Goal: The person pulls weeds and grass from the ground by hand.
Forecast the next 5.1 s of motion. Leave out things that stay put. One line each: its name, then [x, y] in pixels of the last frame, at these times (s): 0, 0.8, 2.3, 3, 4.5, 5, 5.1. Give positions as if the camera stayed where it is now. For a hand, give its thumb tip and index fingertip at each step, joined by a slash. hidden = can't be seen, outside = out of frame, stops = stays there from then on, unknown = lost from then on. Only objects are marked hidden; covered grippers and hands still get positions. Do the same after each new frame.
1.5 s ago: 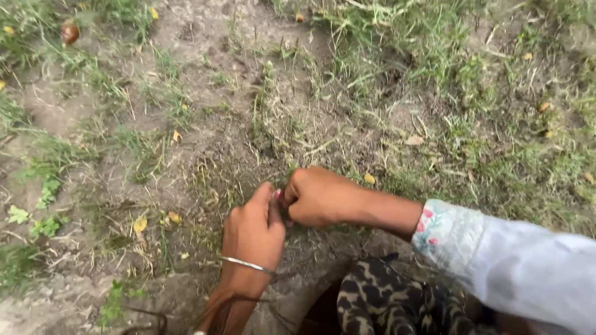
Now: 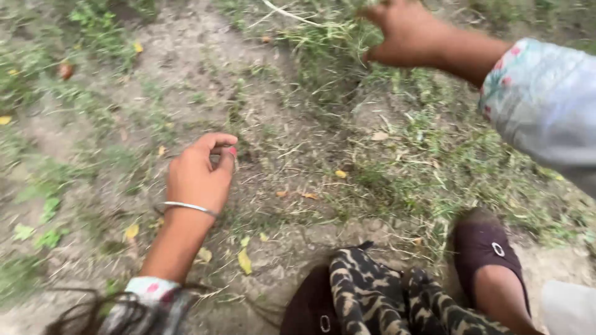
left hand: [229, 156]/[231, 147] [118, 175]/[95, 163] [134, 123]/[148, 125] [167, 157]/[158, 144] [160, 129]/[169, 133] [235, 69]/[223, 55] [255, 76]/[245, 61]

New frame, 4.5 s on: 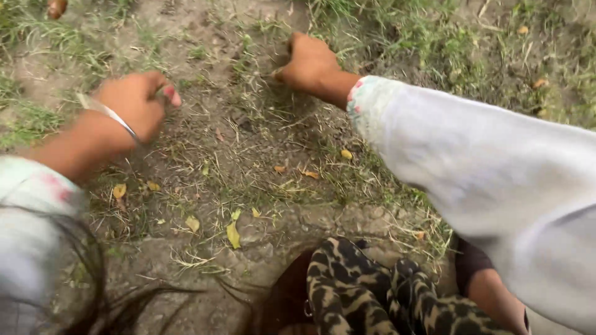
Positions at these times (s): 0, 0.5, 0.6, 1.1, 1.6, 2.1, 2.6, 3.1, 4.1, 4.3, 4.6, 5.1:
left hand: [161, 96]/[173, 102] [253, 33]/[241, 14] [276, 43]/[266, 24] [282, 70]/[272, 57] [295, 65]/[297, 62] [307, 65]/[312, 61] [307, 57]/[278, 37] [325, 75]/[310, 58] [329, 75]/[325, 65] [330, 70]/[331, 65] [330, 64]/[333, 57] [324, 60]/[321, 49]
right hand: [278, 74]/[294, 46] [290, 72]/[290, 44] [290, 70]/[290, 42] [306, 81]/[324, 55] [306, 98]/[320, 90] [315, 70]/[319, 85] [363, 67]/[379, 46] [370, 53]/[373, 35] [363, 38]/[362, 54] [365, 21]/[367, 36] [372, 7]/[369, 13] [374, 4]/[375, 26]

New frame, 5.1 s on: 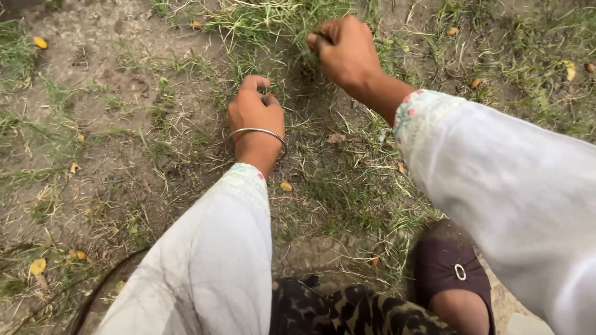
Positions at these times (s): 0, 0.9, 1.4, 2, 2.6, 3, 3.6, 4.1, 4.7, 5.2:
tuft of green grass: [247, 28] [247, 28] [247, 28] [247, 28] [247, 28] [247, 28] [247, 28] [247, 28] [247, 28] [228, 6]
left hand: [269, 96]/[265, 85] [273, 114]/[264, 94] [268, 120]/[256, 104] [255, 97]/[258, 105] [269, 102]/[246, 88] [260, 91]/[260, 97] [253, 80]/[250, 97] [234, 85]/[230, 90] [235, 42]/[216, 21] [225, 31]/[224, 37]
right hand: [311, 37]/[317, 57] [309, 117]/[318, 85] [280, 116]/[280, 88] [275, 97]/[272, 92] [275, 88]/[276, 58] [264, 89]/[266, 85] [257, 68]/[262, 71] [280, 95]/[277, 71] [257, 52]/[276, 8] [251, 31]/[244, 5]

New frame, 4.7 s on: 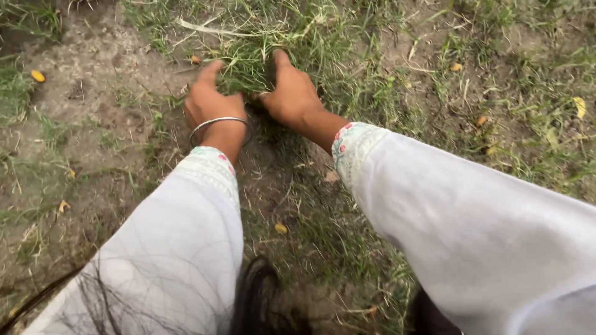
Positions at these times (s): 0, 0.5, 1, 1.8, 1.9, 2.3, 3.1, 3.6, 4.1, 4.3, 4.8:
tuft of green grass: [244, 69] [229, 53] [233, 84] [241, 85] [238, 84] [245, 89] [241, 90] [245, 66] [237, 88] [226, 82] [246, 71]
left hand: [238, 85]/[220, 67] [229, 73]/[228, 78] [238, 105]/[235, 106] [246, 111]/[233, 108] [242, 105]/[232, 108] [248, 123]/[244, 124] [249, 114]/[234, 101] [262, 95]/[264, 103] [254, 116]/[260, 129] [239, 106]/[243, 117] [249, 93]/[240, 76]
right hand: [258, 94]/[276, 54] [252, 74]/[246, 51] [256, 111]/[249, 108] [278, 105]/[272, 66] [271, 108]/[264, 69] [264, 112]/[257, 79] [278, 110]/[270, 93] [257, 80]/[254, 86] [264, 107]/[255, 75] [261, 110]/[267, 106] [262, 88]/[269, 91]

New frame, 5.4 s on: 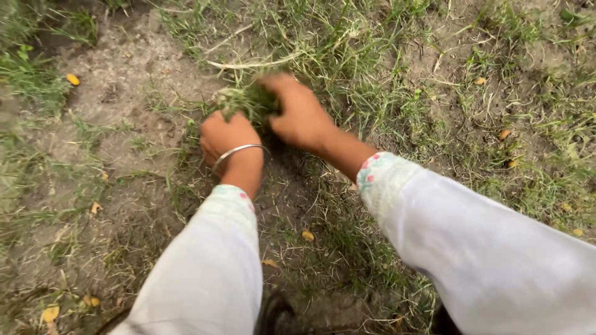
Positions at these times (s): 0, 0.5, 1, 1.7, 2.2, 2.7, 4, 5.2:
tuft of green grass: [246, 102] [242, 107] [260, 99] [263, 89] [258, 101] [244, 115] [267, 105] hidden
left hand: [235, 114]/[229, 113] [260, 128]/[243, 121] [244, 132]/[247, 125] [250, 112]/[244, 118] [252, 127]/[247, 129] [249, 137]/[241, 138] [281, 132]/[281, 134] [267, 129]/[249, 100]
right hand: [273, 110]/[264, 76] [267, 116]/[270, 108] [285, 110]/[295, 82] [285, 99]/[281, 87] [282, 114]/[281, 110] [281, 137]/[274, 129] [281, 122]/[287, 113] [291, 119]/[291, 70]

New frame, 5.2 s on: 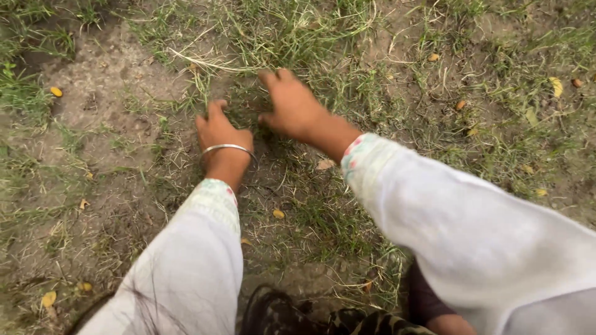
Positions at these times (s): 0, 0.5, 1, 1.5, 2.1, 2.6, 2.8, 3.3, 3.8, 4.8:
left hand: [242, 133]/[223, 106] [253, 145]/[246, 132] [244, 132]/[242, 122] [261, 141]/[266, 133] [250, 124]/[249, 120] [245, 131]/[251, 129] [247, 141]/[251, 137] [225, 140]/[226, 136] [221, 129]/[217, 124] [220, 113]/[195, 103]
right hand: [265, 121]/[260, 75] [273, 140]/[261, 132] [256, 123]/[256, 119] [260, 117]/[260, 123] [285, 125]/[302, 92] [269, 139]/[278, 121] [247, 140]/[250, 132] [246, 133]/[242, 125] [236, 125]/[249, 136] [227, 110]/[226, 104]

